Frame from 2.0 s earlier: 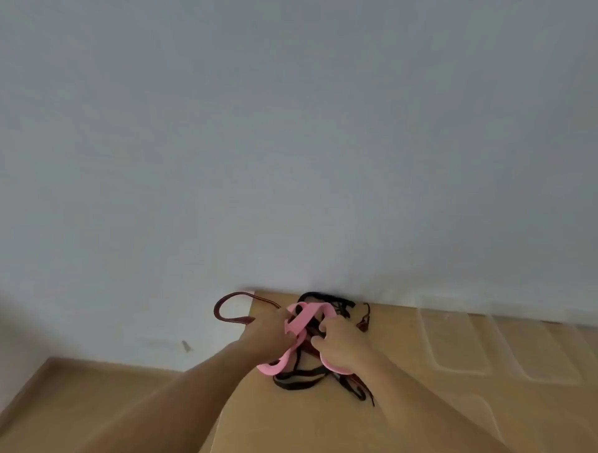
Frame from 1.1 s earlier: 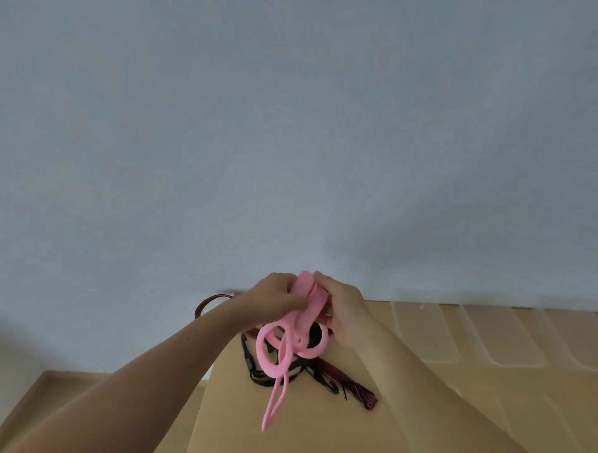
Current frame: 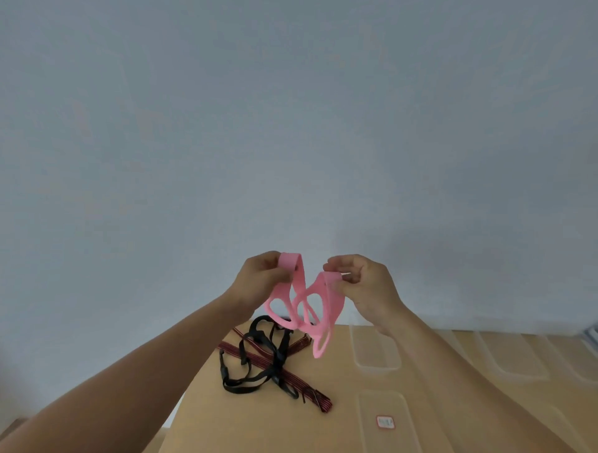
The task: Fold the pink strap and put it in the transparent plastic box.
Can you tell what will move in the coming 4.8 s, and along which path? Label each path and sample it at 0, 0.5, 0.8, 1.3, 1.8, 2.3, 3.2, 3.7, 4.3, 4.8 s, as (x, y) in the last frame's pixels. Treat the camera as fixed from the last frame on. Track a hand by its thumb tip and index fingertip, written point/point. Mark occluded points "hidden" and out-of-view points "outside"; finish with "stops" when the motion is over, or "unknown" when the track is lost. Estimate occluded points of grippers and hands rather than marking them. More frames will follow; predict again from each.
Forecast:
pink strap with loop handles: (288, 291) (287, 315) (262, 311) (259, 298) (269, 282) (293, 324) outside outside outside (381, 412)
pink strap with loop handles: (324, 304) (315, 334) (285, 317) (287, 300) (325, 301) (295, 330) (388, 443) (386, 441) (380, 448) (383, 412)
black strap with buckles: (262, 358) (262, 358) (262, 358) (262, 358) (262, 358) (262, 358) (262, 358) (262, 358) (262, 358) (263, 343)
red striped strap with hooks: (278, 372) (278, 372) (278, 372) (278, 372) (278, 372) (278, 372) (278, 372) (278, 372) (278, 372) (231, 342)
left hand: (289, 275)/(296, 271) (301, 289)/(301, 288) (284, 263)/(288, 264) (270, 250)/(265, 271) (269, 257)/(279, 260) (301, 269)/(312, 265) (395, 422)/(388, 410) (383, 436)/(377, 402) (327, 377)/(336, 374) (231, 373)/(236, 351)
right hand: (334, 285)/(327, 265) (304, 279)/(308, 253) (286, 300)/(285, 297) (287, 264)/(280, 258) (332, 258)/(327, 247) (297, 281)/(305, 267) (393, 398)/(400, 390) (396, 401)/(402, 397) (375, 384)/(370, 386) (264, 361)/(281, 347)

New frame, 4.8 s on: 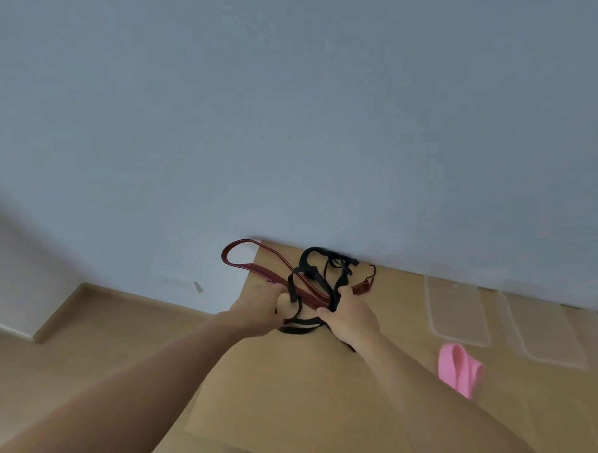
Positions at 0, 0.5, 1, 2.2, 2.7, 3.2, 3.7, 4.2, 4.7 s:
black strap with buckles: (320, 285) (324, 294) (335, 304) (525, 322) outside outside outside outside outside
red striped strap with hooks: (283, 280) (295, 290) (302, 293) (550, 300) outside outside outside outside outside
left hand: (282, 314)/(287, 287) (288, 315)/(302, 294) (296, 295)/(307, 285) (587, 226)/(597, 207) outside outside outside outside outside
right hand: (320, 306)/(338, 290) (345, 280)/(338, 281) (347, 305)/(351, 302) (522, 282)/(516, 277) outside outside outside outside outside

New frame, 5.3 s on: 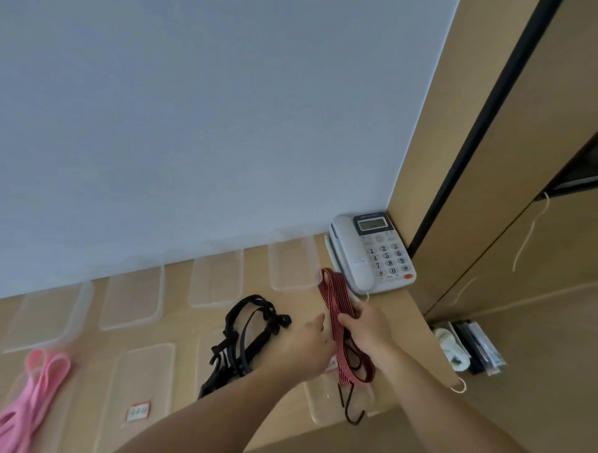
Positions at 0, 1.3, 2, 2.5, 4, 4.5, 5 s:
left hand: (332, 339)/(322, 309) outside unknown
right hand: (338, 316)/(335, 305) outside/(29, 421) unknown

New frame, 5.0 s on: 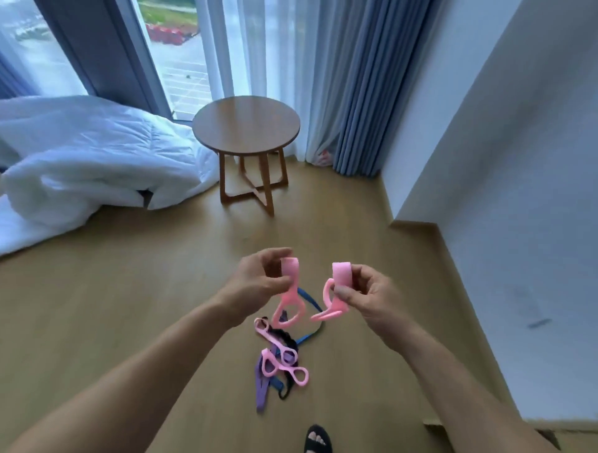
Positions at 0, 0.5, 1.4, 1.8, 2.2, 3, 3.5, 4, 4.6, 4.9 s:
pink strap with loop handles: (289, 291) (324, 337) hidden hidden hidden outside outside outside outside outside
pink strap with loop handles: (335, 291) (394, 382) hidden hidden hidden hidden outside outside outside outside
left hand: (290, 285)/(286, 253) (348, 308)/(352, 292) unknown
right hand: (335, 289)/(335, 275) (415, 351)/(413, 342) unknown

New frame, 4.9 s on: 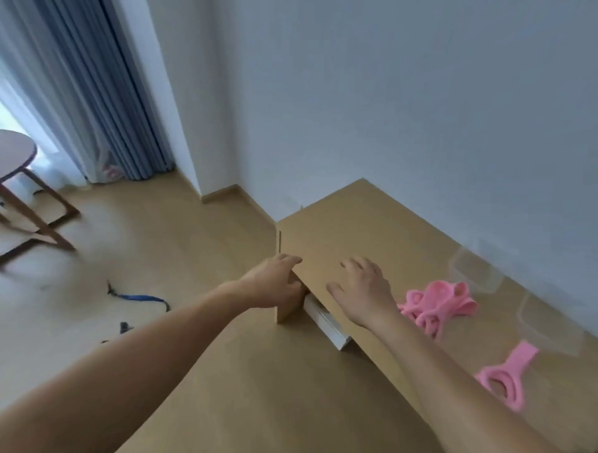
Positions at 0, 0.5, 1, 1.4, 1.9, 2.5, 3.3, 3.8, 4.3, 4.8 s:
pink strap with loop handles: hidden (151, 372) (151, 372) (151, 372) (134, 382) (126, 397) (114, 388) (56, 341) (8, 226) (17, 184)
pink strap with loop handles: hidden hidden (120, 355) (120, 355) (120, 355) (120, 355) (114, 360) (75, 314) (11, 164) (25, 174)
left hand: (300, 282)/(300, 255) (10, 323)/(9, 306) (4, 335)/(5, 331) (76, 373)/(76, 373) (88, 390)/(97, 391) (104, 378)/(110, 379) (93, 384)/(89, 379) (38, 335)/(39, 325) outside outside
right hand: (331, 279)/(342, 260) (42, 313)/(59, 286) (37, 313)/(42, 306) (105, 356)/(110, 356) (107, 375)/(111, 377) (88, 378)/(97, 380) (119, 366)/(122, 364) (66, 308)/(71, 313) (11, 166)/(4, 160) (15, 152)/(8, 140)

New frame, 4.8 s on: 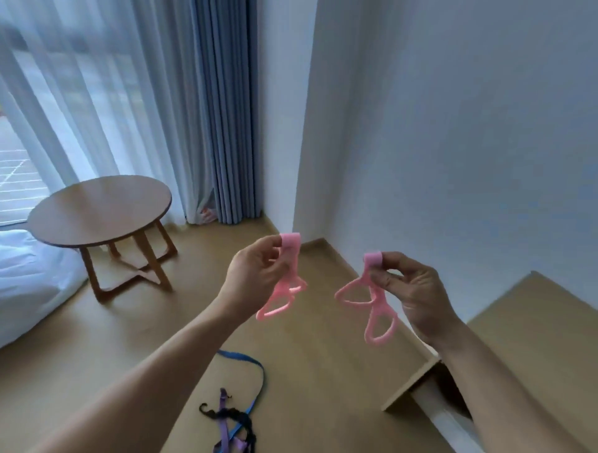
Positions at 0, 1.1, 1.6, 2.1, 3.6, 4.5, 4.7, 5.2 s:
pink strap with loop handles: (284, 277) outside outside outside outside outside outside outside
pink strap with loop handles: (371, 297) outside outside outside outside outside outside outside
left hand: (293, 250)/(299, 243) outside outside outside outside outside outside outside
right hand: (372, 276)/(365, 261) outside outside outside outside outside outside outside

